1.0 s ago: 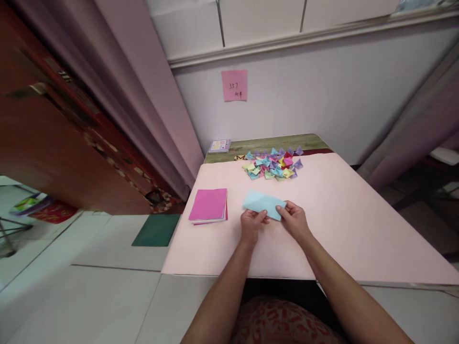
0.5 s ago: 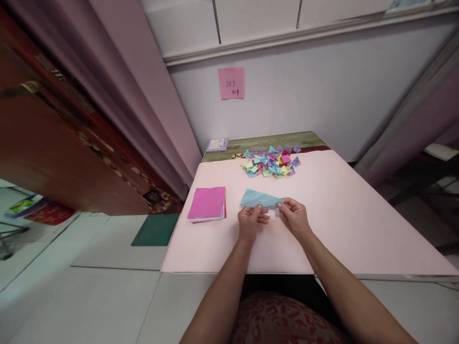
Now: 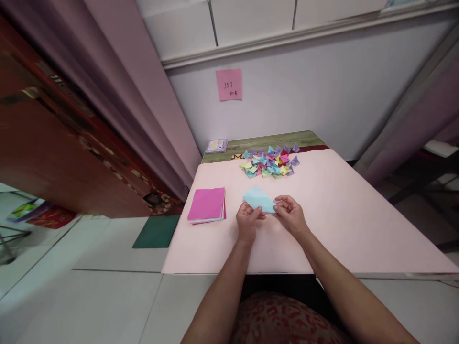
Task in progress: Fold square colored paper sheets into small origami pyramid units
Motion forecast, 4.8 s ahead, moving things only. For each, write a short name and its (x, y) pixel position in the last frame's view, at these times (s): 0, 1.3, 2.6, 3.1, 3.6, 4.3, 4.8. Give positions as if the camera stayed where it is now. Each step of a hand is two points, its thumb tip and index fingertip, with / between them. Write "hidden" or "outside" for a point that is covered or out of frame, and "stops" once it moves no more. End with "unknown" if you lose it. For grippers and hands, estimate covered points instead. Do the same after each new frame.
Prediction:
light blue origami paper: (260, 202) (269, 213) (276, 218) (260, 202) (258, 204) (262, 209) (263, 206)
left hand: (262, 207)/(256, 204) (260, 209)/(269, 206) (273, 215)/(271, 219) (257, 206)/(256, 206) (251, 206)/(253, 207) (256, 208)/(258, 209) (259, 208)/(255, 199)
right hand: (275, 206)/(277, 202) (270, 210)/(271, 214) (273, 208)/(274, 210) (280, 202)/(274, 201) (267, 216)/(269, 207) (271, 211)/(270, 212) (270, 212)/(269, 215)

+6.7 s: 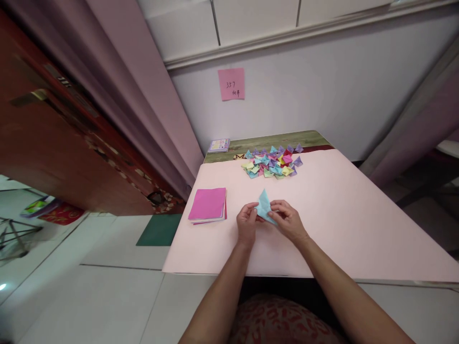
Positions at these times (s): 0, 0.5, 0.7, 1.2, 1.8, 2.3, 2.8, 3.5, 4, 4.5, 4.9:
left hand: (258, 209)/(258, 205) (264, 211)/(261, 204) (267, 213)/(262, 203) (267, 213)/(263, 204) (267, 213)/(265, 204) (265, 210)/(264, 209) (267, 212)/(265, 211) (266, 210)/(265, 212) (269, 214)/(268, 211) (269, 214)/(268, 211) (265, 212)/(264, 210)
right hand: (269, 214)/(268, 211) (269, 215)/(268, 208) (268, 217)/(267, 208) (268, 217)/(266, 209) (269, 217)/(268, 214) (272, 210)/(279, 194) (268, 218)/(267, 208) (270, 213)/(274, 197) (271, 213)/(275, 198) (273, 212)/(273, 211) (270, 215)/(268, 214)

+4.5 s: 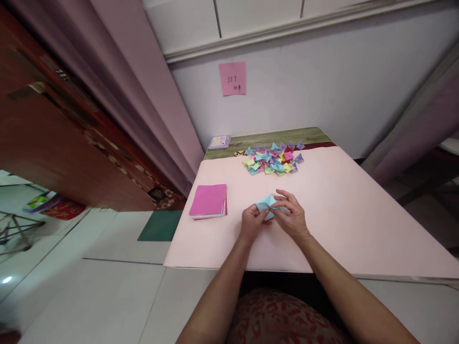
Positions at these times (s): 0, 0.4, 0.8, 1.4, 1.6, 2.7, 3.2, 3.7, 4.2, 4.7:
light blue origami paper: (268, 204) (263, 204) (265, 203) (267, 207) (268, 208) (264, 206) (269, 211) (272, 214) (273, 213) (274, 218)
left hand: (270, 210)/(269, 207) (265, 208)/(264, 207) (267, 208)/(266, 205) (266, 208)/(262, 205) (266, 208)/(263, 208) (268, 210)/(263, 204) (261, 207)/(267, 210) (270, 215)/(269, 212) (269, 216)/(267, 215) (268, 216)/(270, 219)
right hand: (274, 208)/(273, 207) (271, 211)/(268, 210) (269, 212)/(267, 205) (268, 210)/(267, 206) (268, 211)/(268, 210) (270, 209)/(270, 209) (273, 210)/(273, 214) (273, 212)/(273, 216) (277, 210)/(276, 214) (280, 225)/(274, 222)

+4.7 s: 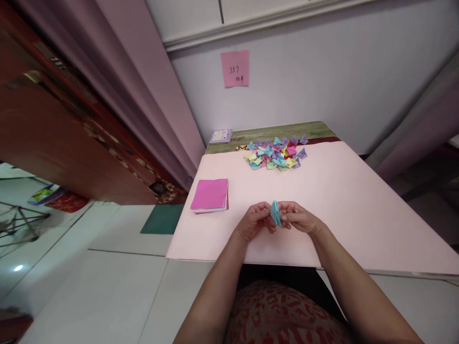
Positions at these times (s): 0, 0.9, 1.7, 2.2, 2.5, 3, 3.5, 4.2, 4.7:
light blue origami paper: (275, 212) (275, 212) (270, 206) stops
left hand: (269, 210)/(271, 214) (270, 213)/(274, 217) (268, 205)/(267, 201) stops
right hand: (281, 220)/(276, 216) (282, 214)/(277, 217) (275, 206)/(272, 199) (272, 207)/(272, 202) (271, 207)/(271, 198) (273, 205)/(272, 196) (273, 206)/(271, 200) (273, 205)/(272, 203) (273, 206)/(271, 200)

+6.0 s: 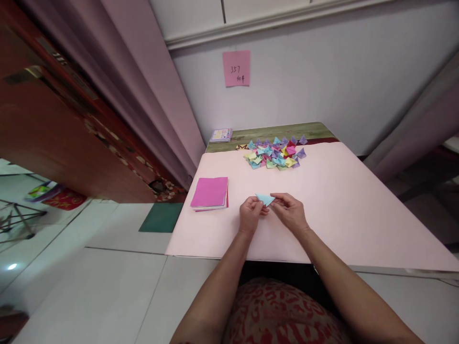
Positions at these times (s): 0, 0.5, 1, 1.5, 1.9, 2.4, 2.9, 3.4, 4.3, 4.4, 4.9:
right hand: (272, 203)/(271, 196) (270, 206)/(270, 196) (270, 206)/(270, 198) (273, 203)/(270, 197) (273, 203)/(270, 200) (271, 205)/(271, 206) (272, 205)/(273, 212) (270, 203)/(269, 206) (272, 207)/(271, 201) (273, 207)/(271, 202) (277, 206)/(274, 207)

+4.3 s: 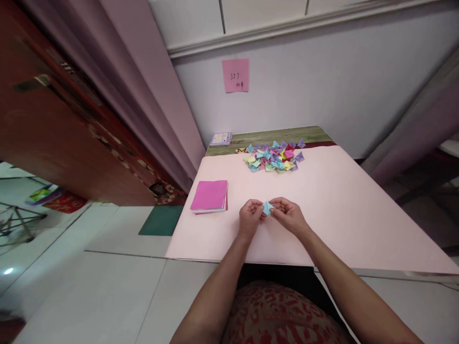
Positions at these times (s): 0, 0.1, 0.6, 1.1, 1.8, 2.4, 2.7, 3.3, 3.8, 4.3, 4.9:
light blue origami paper: (267, 207) (267, 207) (268, 208) (267, 207) (267, 209) (261, 217) stops
left hand: (265, 206)/(261, 206) (266, 207)/(263, 206) (265, 210)/(266, 210) (267, 211)/(265, 206) (266, 210)/(267, 213) (246, 201)/(250, 199) (252, 205)/(255, 203) (255, 211)/(257, 211) stops
right hand: (271, 210)/(269, 204) (271, 210)/(269, 205) (276, 208)/(272, 210) (270, 209)/(268, 203) (271, 209)/(269, 211) (283, 199)/(279, 196) (273, 208)/(273, 209) (264, 221)/(267, 220) stops

